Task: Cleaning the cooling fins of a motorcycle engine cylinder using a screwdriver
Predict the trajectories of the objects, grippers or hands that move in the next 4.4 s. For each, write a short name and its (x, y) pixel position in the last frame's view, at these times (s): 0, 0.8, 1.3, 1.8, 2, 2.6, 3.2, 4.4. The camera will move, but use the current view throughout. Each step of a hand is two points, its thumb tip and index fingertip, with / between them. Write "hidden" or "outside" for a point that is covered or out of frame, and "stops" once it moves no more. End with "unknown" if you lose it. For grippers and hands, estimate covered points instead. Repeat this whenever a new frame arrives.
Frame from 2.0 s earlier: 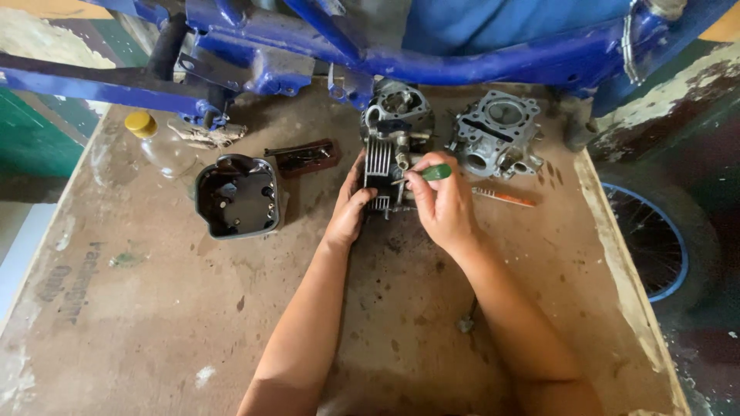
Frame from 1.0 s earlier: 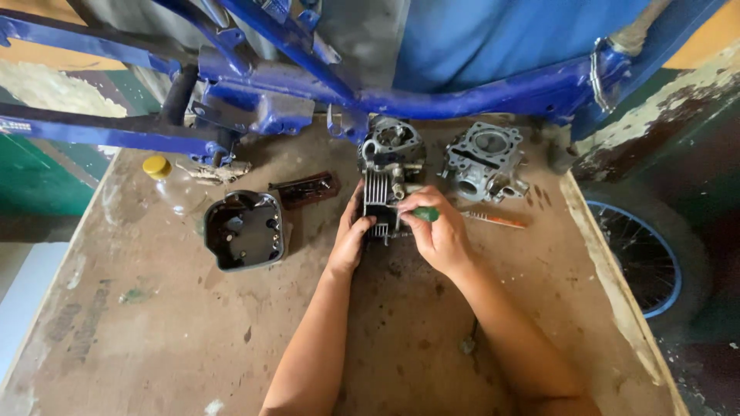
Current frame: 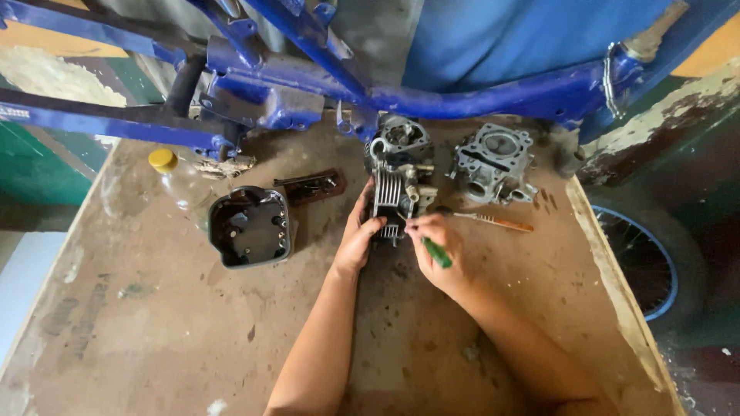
green-handled screwdriver: (429, 245) (443, 210) (423, 208) (424, 203) (425, 202) (428, 204) (434, 203) (423, 211)
right hand: (408, 230)/(415, 231) (423, 211)/(433, 207) (411, 207)/(418, 201) (410, 204)/(419, 200) (407, 204)/(418, 199) (407, 205)/(419, 202) (414, 203)/(423, 203) (410, 209)/(413, 210)

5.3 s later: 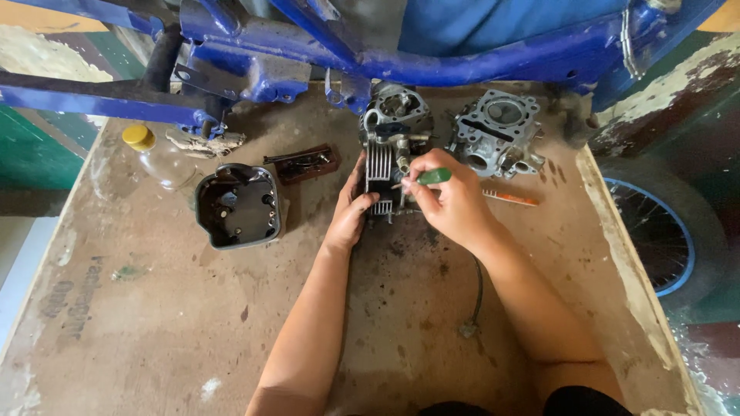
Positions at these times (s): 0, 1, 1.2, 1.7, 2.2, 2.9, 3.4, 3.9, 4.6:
green-handled screwdriver: (424, 179) (413, 189) (420, 188) (413, 202) (430, 188) (450, 227) (428, 236) (443, 234) (421, 253)
right hand: (409, 181)/(411, 180) (400, 185)/(401, 187) (406, 185)/(407, 187) (397, 197)/(398, 198) (410, 186)/(418, 186) (427, 213)/(437, 217) (409, 223)/(415, 227) (421, 221)/(429, 228) (398, 230)/(396, 231)

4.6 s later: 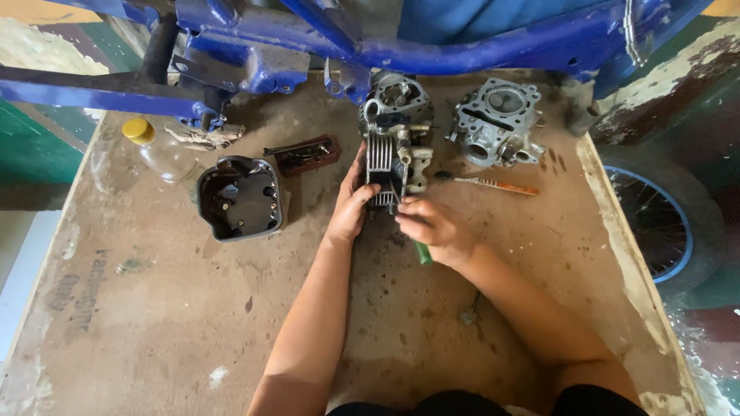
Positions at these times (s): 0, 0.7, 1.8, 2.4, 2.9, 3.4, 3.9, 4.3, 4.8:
green-handled screwdriver: (420, 243) (427, 226) (442, 186) (458, 176) (413, 170) (449, 211) (449, 184) (448, 224) (428, 180)
right hand: (397, 220)/(395, 221) (405, 211)/(414, 216) (425, 179)/(434, 176) (450, 166)/(461, 166) (396, 167)/(405, 163) (422, 200)/(432, 207) (430, 173)/(438, 174) (421, 212)/(430, 221) (408, 176)/(417, 171)

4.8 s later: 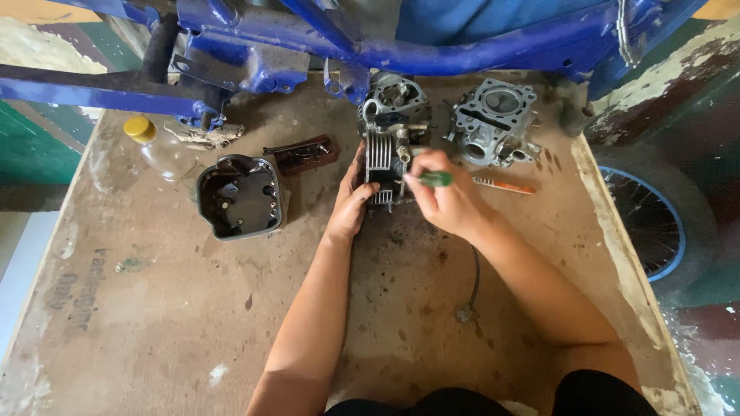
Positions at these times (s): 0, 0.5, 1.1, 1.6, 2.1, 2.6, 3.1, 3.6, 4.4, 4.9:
green-handled screwdriver: (427, 178) (430, 226) (437, 207) (428, 209) (434, 206) (441, 190) (424, 220) (445, 194) (432, 193) (436, 186)
right hand: (407, 174)/(416, 169) (410, 211)/(414, 214) (415, 196)/(426, 206) (407, 200)/(416, 200) (412, 198)/(424, 197) (421, 181)/(428, 179) (401, 208)/(411, 214) (425, 186)/(435, 185) (412, 190)/(421, 187) (416, 181)/(423, 178)

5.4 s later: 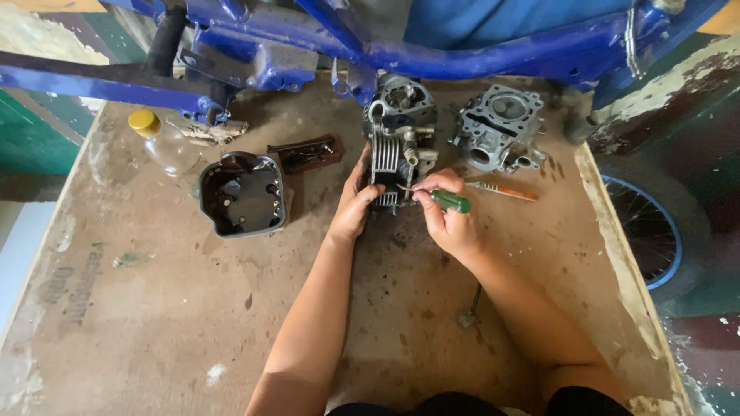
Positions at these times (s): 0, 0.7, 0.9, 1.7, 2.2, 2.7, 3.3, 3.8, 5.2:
green-handled screwdriver: (438, 196) (443, 203) (446, 201) (444, 213) (446, 210) (447, 202) (444, 207) (423, 222) (421, 180)
right hand: (419, 189)/(425, 184) (425, 194)/(432, 191) (429, 189)/(436, 188) (428, 201)/(433, 201) (430, 198)/(433, 198) (432, 190)/(436, 189) (422, 196)/(432, 196) (405, 214)/(415, 215) (405, 176)/(416, 165)

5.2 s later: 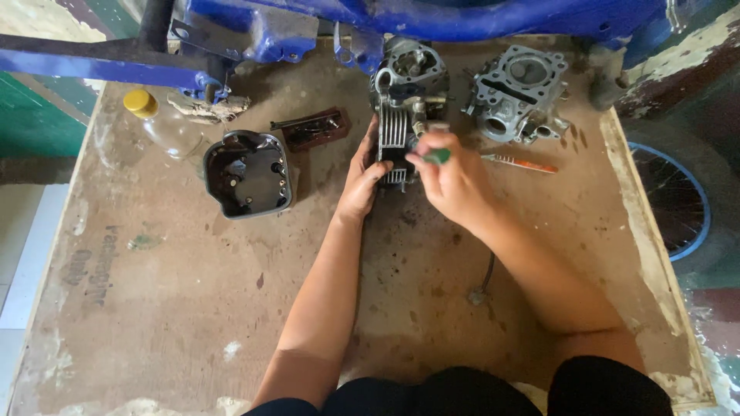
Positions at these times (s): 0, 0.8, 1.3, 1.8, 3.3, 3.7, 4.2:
green-handled screwdriver: (429, 156) (455, 157) (474, 176) (447, 220) (430, 223) (408, 214) (424, 199)
right hand: (412, 152)/(423, 139) (437, 146)/(444, 141) (465, 169)/(478, 171) (421, 202)/(434, 214) (406, 201)/(413, 207) (399, 188)/(393, 196) (403, 181)/(407, 183)

